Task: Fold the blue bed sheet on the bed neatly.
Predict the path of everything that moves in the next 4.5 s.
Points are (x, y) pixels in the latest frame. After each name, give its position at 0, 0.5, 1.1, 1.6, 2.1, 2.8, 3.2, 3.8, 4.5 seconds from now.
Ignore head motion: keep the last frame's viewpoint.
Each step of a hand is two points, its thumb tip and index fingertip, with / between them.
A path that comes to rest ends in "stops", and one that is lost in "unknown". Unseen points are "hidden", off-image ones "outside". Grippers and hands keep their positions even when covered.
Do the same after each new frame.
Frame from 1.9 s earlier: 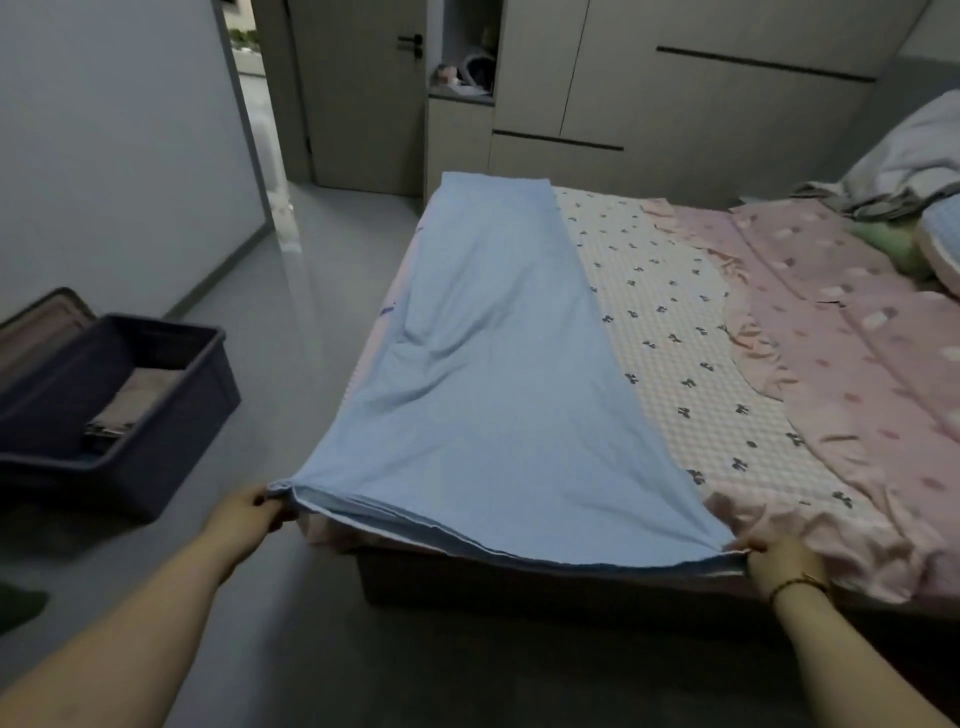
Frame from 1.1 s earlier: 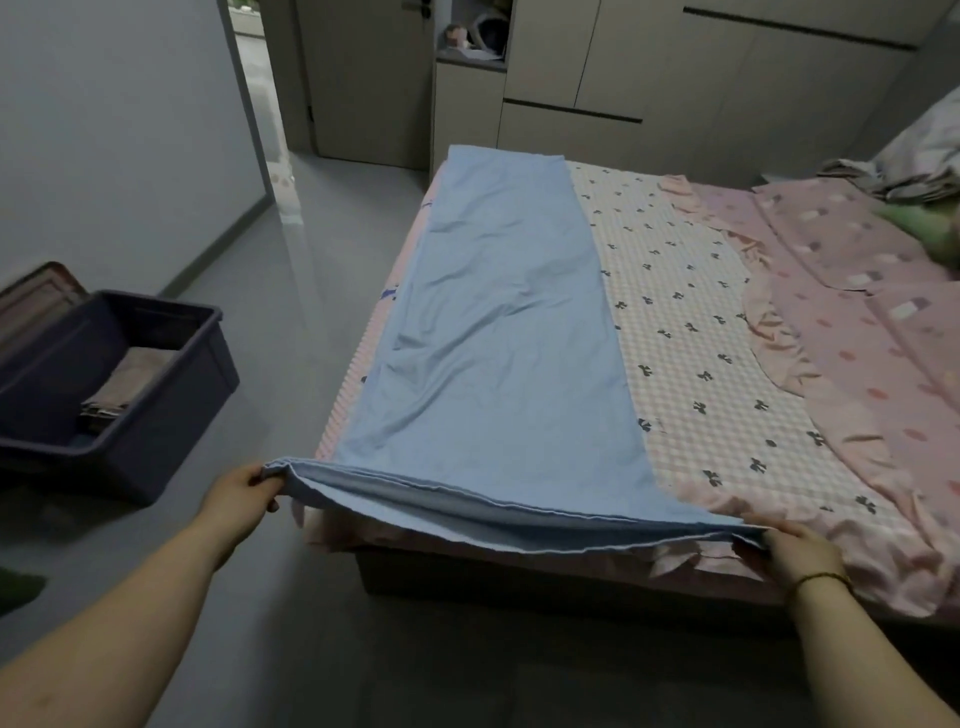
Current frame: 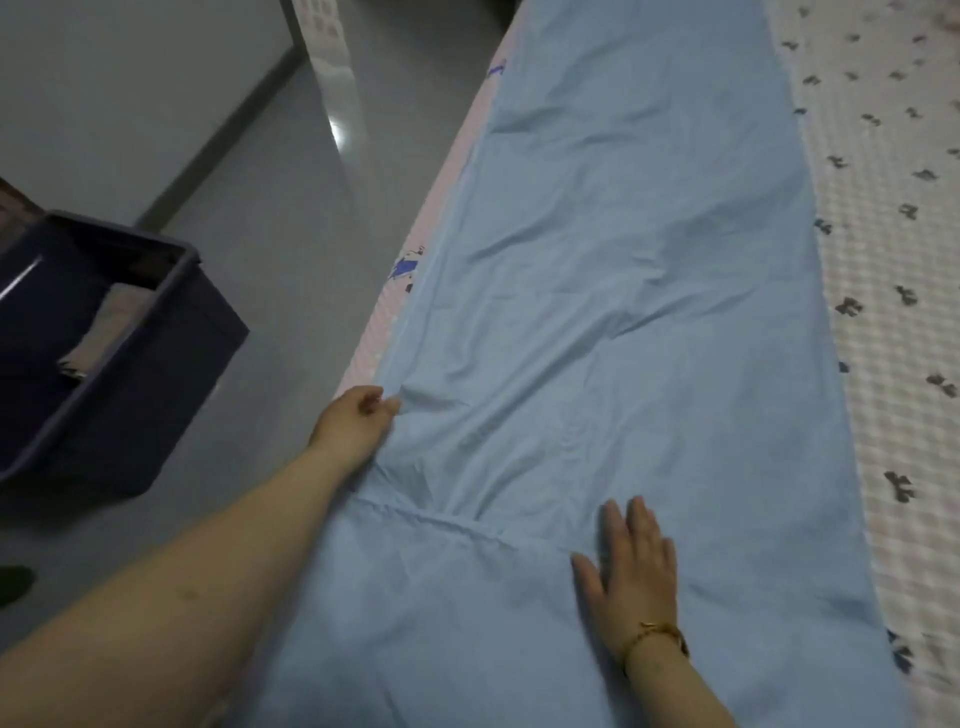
light blue bed sheet: (618, 270) (623, 278) (625, 294) (611, 274) (611, 274) (605, 228) (594, 157) (613, 149) (617, 94)
left hand: (393, 399)/(376, 389) (405, 360)/(399, 368) (399, 362)/(388, 314) (353, 405)/(368, 381) (367, 275)/(387, 278) (456, 208)/(448, 213) (467, 151)/(476, 155) (507, 108)/(527, 119) (525, 62)/(533, 75)
right hand: (576, 544)/(611, 484) (557, 522)/(569, 531) (558, 527)/(591, 486) (431, 481)/(471, 444) unknown

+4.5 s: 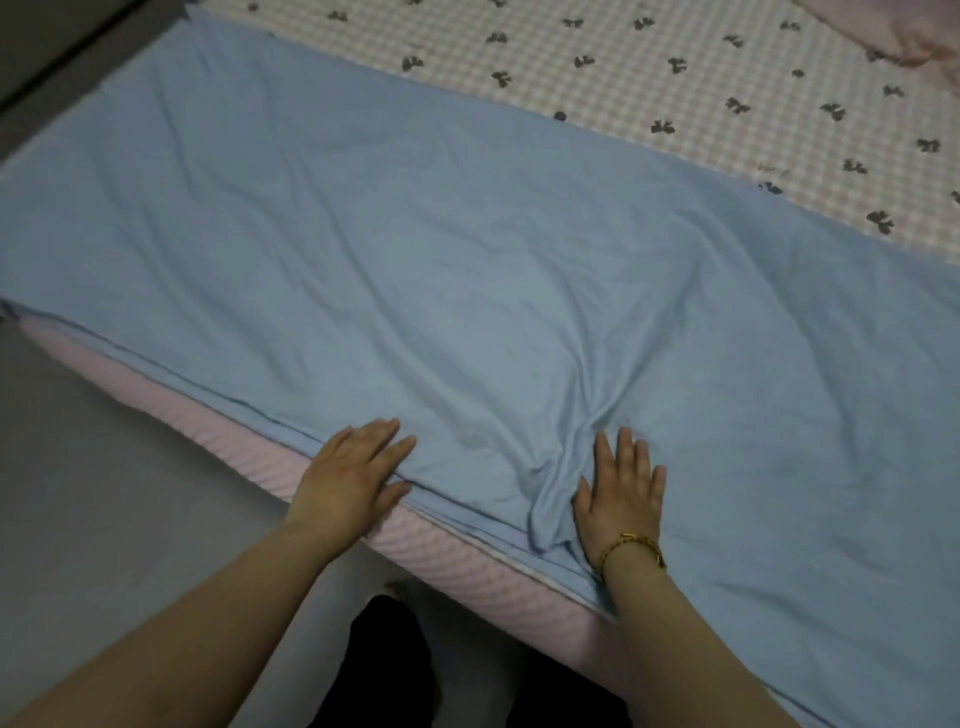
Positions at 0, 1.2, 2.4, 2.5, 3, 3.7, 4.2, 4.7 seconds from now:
light blue bed sheet: (600, 338) (342, 236) (187, 176) (202, 183) (202, 187) (582, 393) stops
left hand: (417, 454)/(407, 433) (87, 305)/(42, 284) outside outside outside (219, 125)/(215, 86) (203, 119)/(217, 110) (177, 168)/(173, 139)
right hand: (574, 458)/(601, 413) (281, 314)/(314, 274) (166, 263)/(219, 272) (183, 287)/(234, 307) (168, 264)/(193, 231) (226, 163)/(267, 161) (238, 159)/(276, 161) (227, 191)/(246, 176)

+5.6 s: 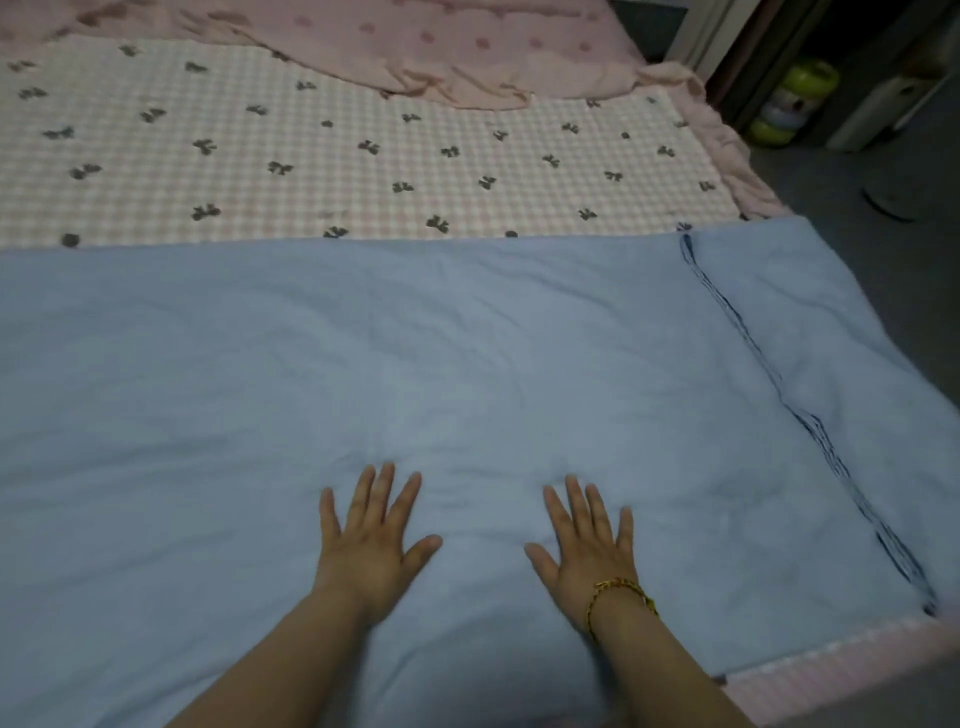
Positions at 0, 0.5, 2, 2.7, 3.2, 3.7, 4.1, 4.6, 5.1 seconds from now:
light blue bed sheet: (390, 435) (390, 435) (721, 412) (656, 411) (690, 408) (692, 411) (693, 410) (736, 405) (784, 408)
left hand: (450, 513)/(413, 481) (529, 474)/(510, 431) (745, 314)/(731, 284) (681, 313)/(667, 297) (705, 348)/(699, 325) (718, 357)/(710, 320) (711, 348)/(694, 323) (873, 348)/(815, 320) (848, 335)/(834, 307)
right hand: (528, 572)/(554, 475) (642, 484)/(628, 486) (860, 471)/(827, 473) (871, 443)/(857, 439) (832, 557)/(840, 523) (867, 520)/(856, 488) (858, 493)/(831, 508) (950, 490)/(942, 478) outside/(948, 460)

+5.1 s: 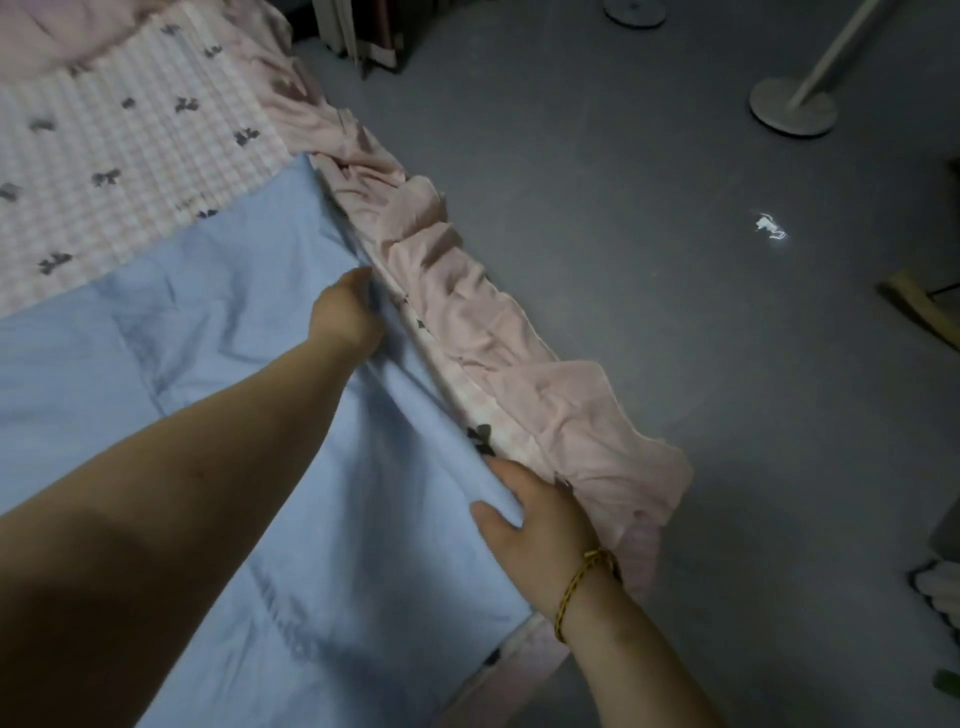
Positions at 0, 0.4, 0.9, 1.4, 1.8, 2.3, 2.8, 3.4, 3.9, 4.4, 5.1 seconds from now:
light blue bed sheet: (262, 473) outside outside outside outside outside outside outside outside outside outside
left hand: (371, 301)/(358, 262) outside outside outside outside outside (191, 500)/(138, 439) outside outside outside outside
right hand: (469, 491)/(455, 459) outside/(17, 652) outside outside outside outside outside/(269, 641) outside outside outside outside

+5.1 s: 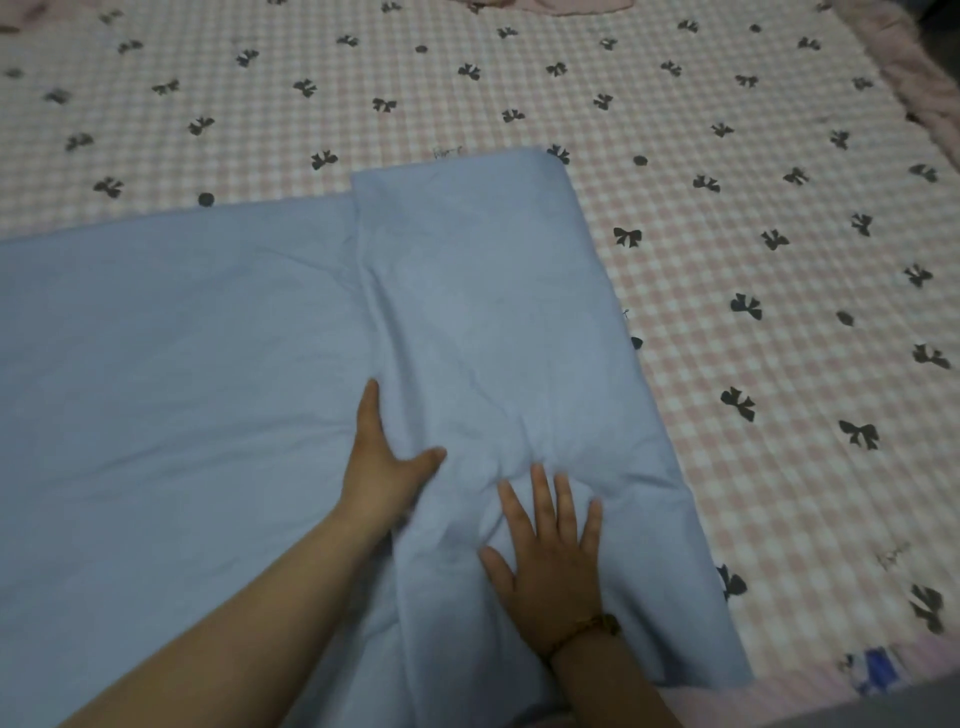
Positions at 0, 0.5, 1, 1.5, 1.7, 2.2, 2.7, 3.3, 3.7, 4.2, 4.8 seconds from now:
light blue bed sheet: (322, 420) (304, 483) (338, 465) (409, 409) (335, 440) (24, 540) outside outside (33, 501) outside outside
left hand: (444, 446)/(370, 375) (418, 614)/(394, 541) (572, 476)/(528, 424) (620, 368)/(621, 326) (557, 361)/(561, 300) (190, 410)/(191, 312) (132, 480)/(56, 411) (195, 531)/(230, 442) (387, 418)/(337, 341) (108, 401)/(144, 311) outside
right hand: (491, 514)/(509, 482) (523, 663)/(528, 604) (672, 553)/(713, 487) (650, 575)/(649, 483) (601, 591)/(590, 494) outside/(171, 656) (93, 688)/(156, 632) (278, 644)/(331, 575) (316, 597)/(374, 517) (27, 662)/(58, 547) outside

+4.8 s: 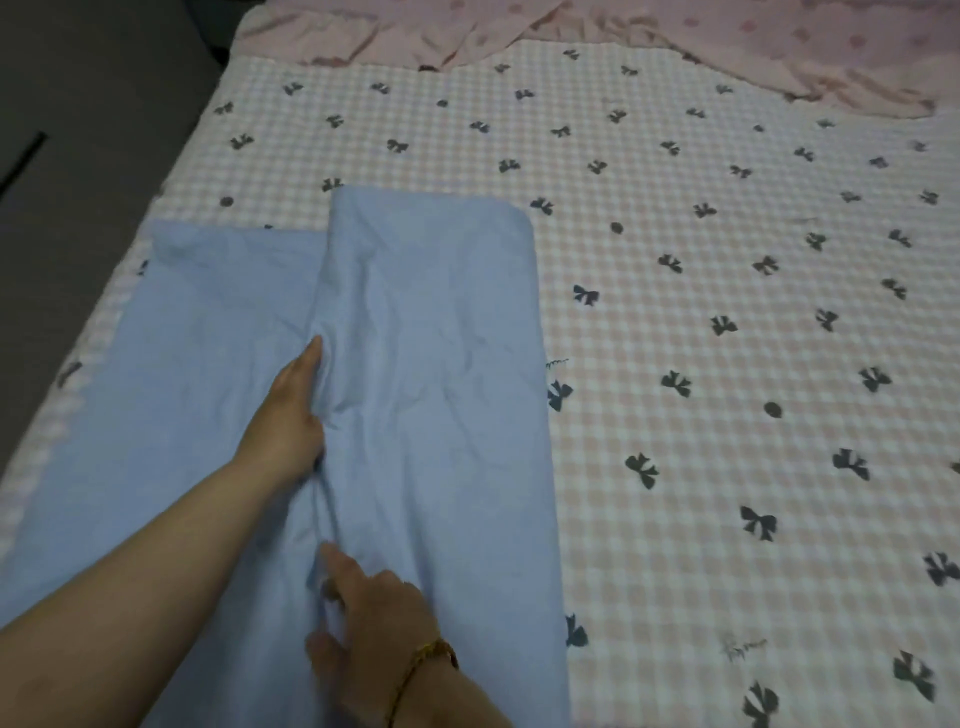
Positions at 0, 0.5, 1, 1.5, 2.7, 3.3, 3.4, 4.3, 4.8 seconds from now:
light blue bed sheet: (330, 435) (308, 449) (319, 443) (334, 448) (158, 447) (65, 471) outside (154, 374) (129, 358)
left hand: (313, 409)/(312, 335) (343, 452)/(310, 410) (494, 412)/(467, 364) (501, 404)/(505, 334) (36, 460)/(2, 442) outside outside outside (146, 433)/(132, 362)
right hand: (306, 625)/(316, 527) (413, 578)/(437, 524) (502, 533)/(546, 483) (505, 552)/(521, 479) (202, 483)/(259, 455) outside/(127, 697) outside (214, 280)/(187, 284) (176, 251)/(158, 285)

